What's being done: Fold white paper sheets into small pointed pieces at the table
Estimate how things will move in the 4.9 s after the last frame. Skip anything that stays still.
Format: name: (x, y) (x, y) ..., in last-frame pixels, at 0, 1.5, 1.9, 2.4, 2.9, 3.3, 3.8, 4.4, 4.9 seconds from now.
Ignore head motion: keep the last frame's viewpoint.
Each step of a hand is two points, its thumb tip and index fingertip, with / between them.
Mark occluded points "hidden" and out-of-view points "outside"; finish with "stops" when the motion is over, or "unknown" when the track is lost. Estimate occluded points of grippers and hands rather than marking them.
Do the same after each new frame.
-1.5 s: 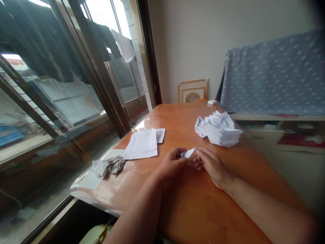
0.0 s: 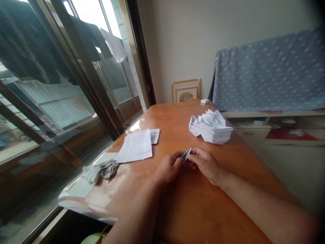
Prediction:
small folded white paper: (186, 155) (185, 155) (185, 155) (184, 155) (184, 155) (184, 157) (183, 157) stops
left hand: (184, 159)/(191, 158) (175, 157)/(180, 151) (182, 163)/(183, 160) (184, 158)/(179, 158) (184, 158)/(179, 147) (185, 157)/(185, 157) (180, 152)/(179, 157) stops
right hand: (188, 155)/(187, 157) (187, 165)/(184, 163) (186, 164)/(187, 165) (187, 155)/(190, 157) (186, 156)/(186, 158) (184, 159)/(187, 162) (182, 166)/(181, 166) (182, 165)/(185, 171) (182, 164)/(183, 171)

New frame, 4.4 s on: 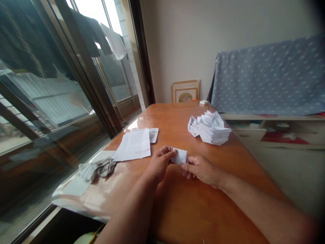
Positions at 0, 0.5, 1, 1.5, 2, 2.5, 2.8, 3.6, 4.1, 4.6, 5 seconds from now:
small folded white paper: (179, 157) (180, 156) (180, 157) (180, 157) (186, 161) (182, 154) (186, 157) (187, 155) (183, 151) (183, 155) (185, 158)
left hand: (177, 150)/(175, 154) (178, 151)/(176, 155) (181, 154)/(177, 153) (179, 152)/(176, 154) (183, 157)/(180, 160) (180, 151)/(176, 155) (184, 156)/(180, 159) (189, 158)/(184, 163) (187, 156)/(186, 159) stops
right hand: (181, 165)/(184, 171) (181, 164)/(182, 170) (181, 162)/(184, 170) (183, 159)/(186, 168) (186, 155)/(185, 164) (186, 153)/(182, 161) (185, 156)/(186, 163) (188, 153)/(186, 156) (186, 154)/(187, 161) (187, 158)/(191, 166) (189, 156)/(190, 163)

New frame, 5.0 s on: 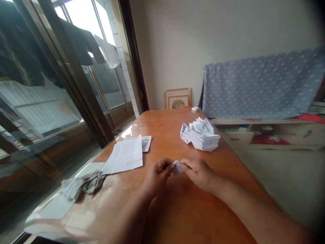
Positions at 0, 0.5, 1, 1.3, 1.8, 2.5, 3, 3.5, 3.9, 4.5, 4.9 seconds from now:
small folded white paper: (177, 167) (178, 170) (177, 168) (177, 169) (174, 160) (174, 157) (170, 161) (167, 164) (175, 162) (176, 165) (176, 166)
left hand: (176, 165)/(176, 168) (176, 166)/(179, 167) (175, 165)/(176, 167) (175, 164)/(176, 166) (163, 155)/(164, 157) (165, 156)/(163, 154) (169, 159)/(165, 157) (170, 162)/(164, 160) (169, 159)/(166, 152) (173, 166)/(174, 165) (174, 166)/(173, 166)
right hand: (181, 165)/(182, 172) (180, 168)/(179, 171) (180, 167)/(179, 170) (180, 166)/(179, 170) (184, 156)/(182, 161) (185, 153)/(184, 157) (183, 157)/(183, 154) (177, 172)/(171, 167) (182, 163)/(178, 160) (180, 165)/(177, 164) (181, 165)/(179, 166)

